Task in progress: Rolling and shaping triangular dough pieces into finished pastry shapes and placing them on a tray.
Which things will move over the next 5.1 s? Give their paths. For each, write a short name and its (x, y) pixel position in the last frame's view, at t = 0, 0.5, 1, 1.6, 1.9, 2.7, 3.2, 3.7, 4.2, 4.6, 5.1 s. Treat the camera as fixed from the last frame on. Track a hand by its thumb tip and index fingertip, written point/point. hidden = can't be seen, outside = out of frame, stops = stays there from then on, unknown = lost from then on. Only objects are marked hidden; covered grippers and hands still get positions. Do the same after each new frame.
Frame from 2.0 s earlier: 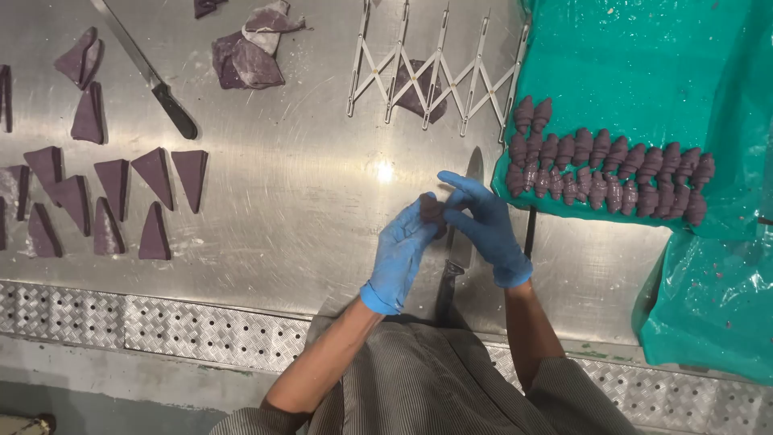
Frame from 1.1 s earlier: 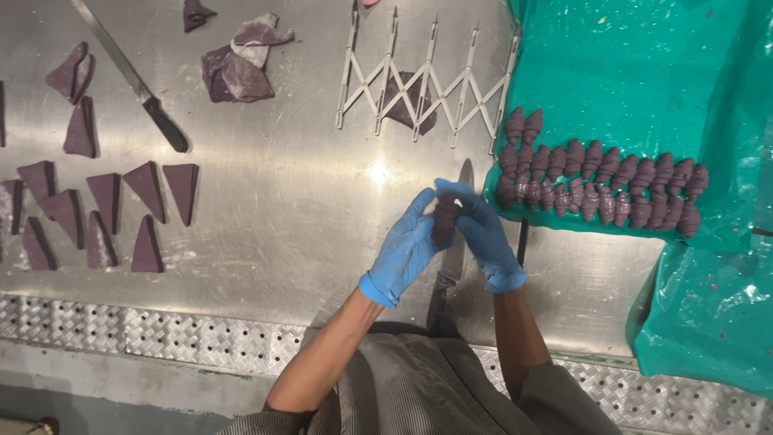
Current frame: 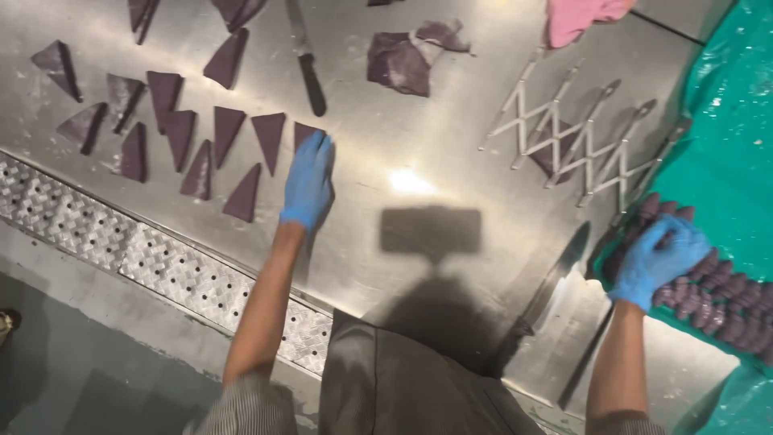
purple dough piece: (304, 140) (315, 150) (327, 258) (383, 238) (384, 230) (403, 199) (389, 215) (380, 223) stops
left hand: (326, 162)/(328, 139) (317, 145)/(320, 139) (326, 290)/(335, 279) (363, 256)/(369, 250) (392, 296)/(392, 253) (398, 300)/(401, 258) (383, 294)/(394, 263) (352, 252)/(360, 247) (366, 245)/(366, 240) (358, 257)/(366, 249) (369, 254)/(368, 246)
right hand: (657, 228)/(654, 234) (471, 253)/(477, 243) (351, 251)/(334, 250) (392, 230)/(387, 228) (388, 224)/(385, 219) (430, 130)/(423, 134) (421, 169)/(426, 157) (384, 269)/(389, 256) (380, 253)/(386, 247) (383, 267)/(384, 253) (376, 254)/(385, 249)

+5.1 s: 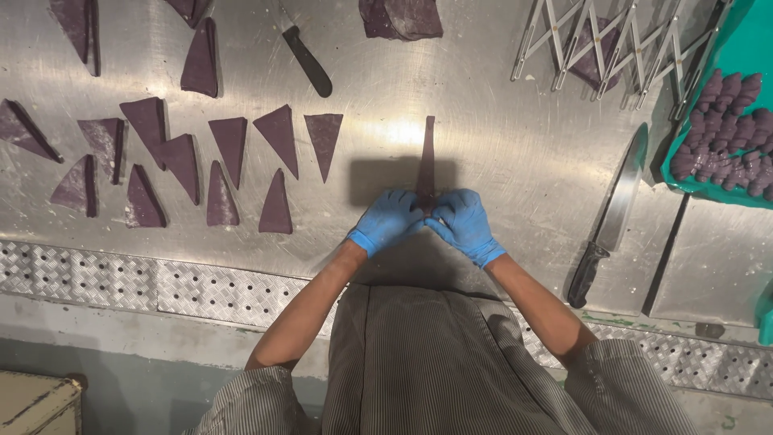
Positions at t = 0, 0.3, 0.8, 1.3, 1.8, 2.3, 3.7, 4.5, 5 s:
purple dough piece: (426, 184) (429, 186) (431, 186) (431, 186) (431, 188) (431, 176) (470, 202) (563, 229) (722, 210)
left hand: (418, 226)/(415, 217) (422, 217)/(415, 207) (422, 215)/(420, 202) (420, 214)/(423, 202) (423, 209)/(424, 194) (428, 197)/(427, 177) (453, 201)/(460, 190) (524, 225)/(536, 218) (627, 220)/(635, 190)
right hand: (428, 223)/(435, 215) (425, 221)/(436, 210) (426, 220)/(437, 205) (429, 216)/(432, 202) (432, 211)/(434, 193) (434, 198)/(436, 178) (474, 205)/(474, 159) (531, 226)/(541, 183) (647, 221)/(655, 177)

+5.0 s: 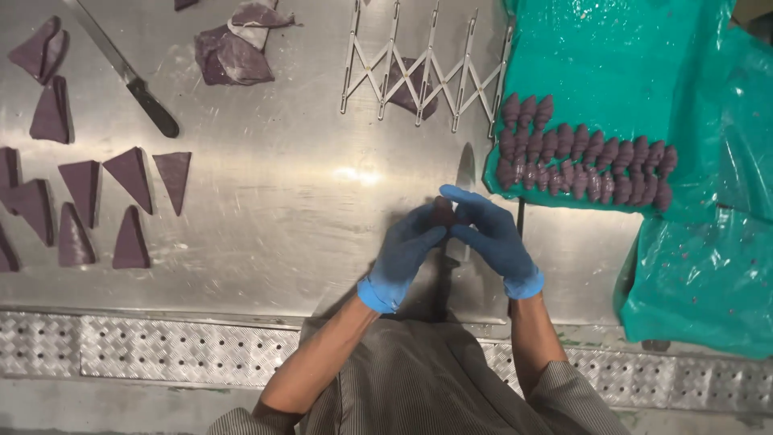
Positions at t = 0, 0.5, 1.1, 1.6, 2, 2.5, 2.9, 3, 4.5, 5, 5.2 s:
purple dough piece: (442, 215) (486, 207) (588, 139) (568, 104) (539, 113) stops
purple dough piece: (173, 175) (173, 175) (173, 175) (173, 175) (173, 175) (199, 196) (243, 241) (273, 258) (276, 230) (281, 241) (281, 242)
left hand: (441, 232)/(446, 204) (464, 226)/(469, 198) (452, 193)/(433, 167) (359, 214)/(355, 199) (205, 200)/(192, 178) (206, 181)/(200, 178) (232, 257)/(228, 234) (280, 280)/(276, 275) (301, 302)/(294, 264) (270, 277)/(276, 267) (271, 278)/(276, 268)
right hand: (458, 231)/(452, 191) (484, 218)/(480, 182) (561, 150)/(558, 153) (551, 112)/(563, 124) (590, 115)/(604, 117) (316, 248)/(320, 237) (272, 280)/(275, 270) (295, 243)/(283, 241) (275, 152)/(275, 135) (304, 275)/(298, 264) (300, 273)/(302, 265)

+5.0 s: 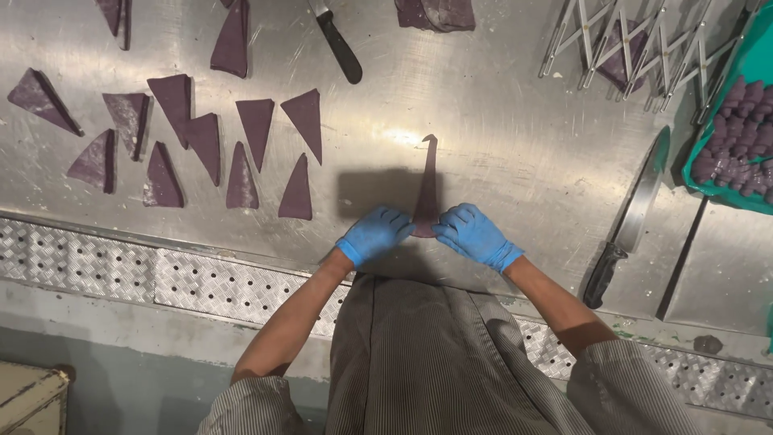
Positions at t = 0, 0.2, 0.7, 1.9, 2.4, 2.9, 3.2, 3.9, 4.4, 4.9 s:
purple dough piece: (426, 202) (426, 203) (428, 198) (428, 201) (428, 201) (431, 201) (433, 200) (431, 159) (428, 156) (519, 193)
left hand: (400, 236)/(408, 227) (403, 239)/(409, 228) (421, 226)/(423, 208) (422, 229)/(420, 212) (422, 232)/(421, 219) (422, 224)/(422, 206) (424, 218)/(423, 202) (428, 182)/(440, 156) (412, 170)/(425, 157) (498, 203)/(503, 179)
right hand: (440, 240)/(436, 228) (434, 237)/(437, 229) (432, 226)/(437, 217) (428, 240)/(432, 229) (431, 234)/(431, 219) (433, 225)/(433, 209) (434, 220)/(435, 202) (435, 179)/(439, 158) (435, 179)/(439, 137) (520, 208)/(525, 163)

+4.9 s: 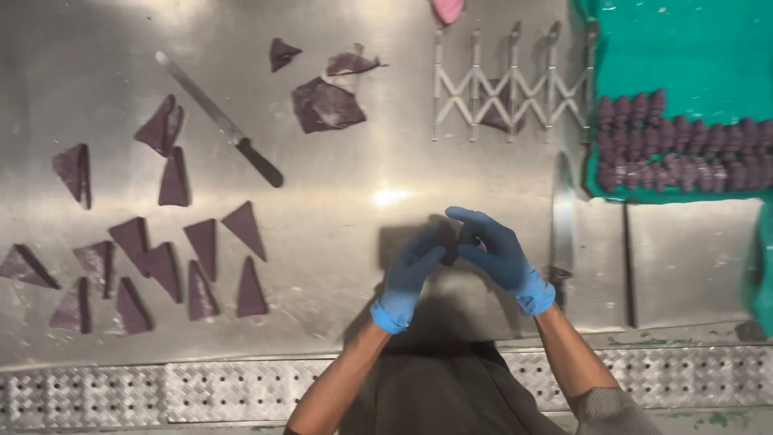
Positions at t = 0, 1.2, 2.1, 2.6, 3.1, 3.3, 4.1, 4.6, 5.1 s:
purple dough piece: (447, 244) (634, 265) (673, 243) (695, 120) (651, 118) (659, 117) hidden hidden hidden
purple dough triangle: (245, 226) (245, 226) (245, 226) (245, 226) (245, 226) (245, 226) (245, 226) (240, 249) (285, 314)
left hand: (440, 254)/(441, 231) (598, 263)/(590, 230) (622, 246)/(625, 216) (524, 227)/(504, 209) (403, 278)/(398, 263) (354, 279)/(345, 268) (270, 220)/(261, 204) (281, 220)/(276, 223) (337, 313)/(340, 305)
right hand: (459, 254)/(451, 216) (604, 248)/(604, 208) (631, 237)/(620, 203) (670, 120)/(671, 134) (636, 112)/(651, 115) (654, 102)/(669, 111) (481, 252)/(485, 239) (431, 273)/(431, 255) (375, 286)/(359, 303)

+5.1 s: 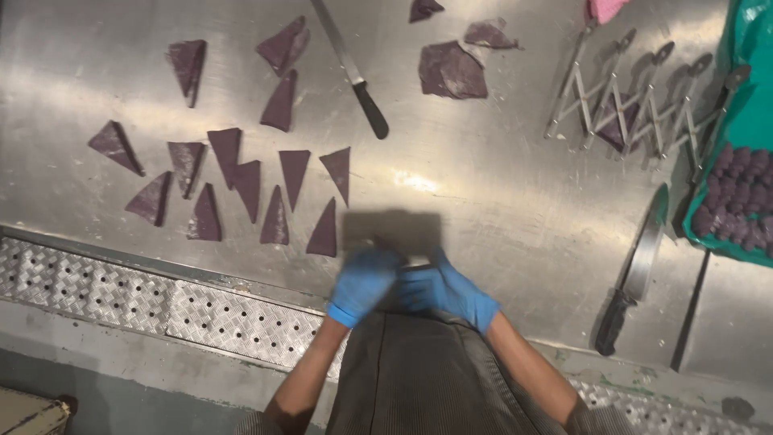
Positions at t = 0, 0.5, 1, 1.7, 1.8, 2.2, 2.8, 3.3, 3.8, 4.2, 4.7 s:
purple dough triangle: (384, 250) (479, 256) (478, 264) (455, 251) (453, 246) (456, 221) (454, 227) (453, 242) (453, 239) (451, 242) (448, 243)
left hand: (394, 271)/(399, 264) (458, 272)/(453, 249) (453, 280)/(454, 275) (463, 319)/(455, 272) (464, 317)/(456, 273) (470, 315)/(462, 275) (463, 308)/(466, 276) (421, 278)/(431, 270) (438, 267)/(437, 256) (423, 286)/(427, 271) (430, 284)/(434, 269)
right hand: (434, 256)/(410, 269) (470, 255)/(458, 246) (474, 254)/(462, 250) (446, 246)/(439, 243) (446, 237)/(439, 237) (454, 157)/(445, 162) (466, 142)/(462, 134) (462, 285)/(459, 272) (451, 273)/(457, 264) (461, 291)/(462, 274) (449, 289)/(451, 270)

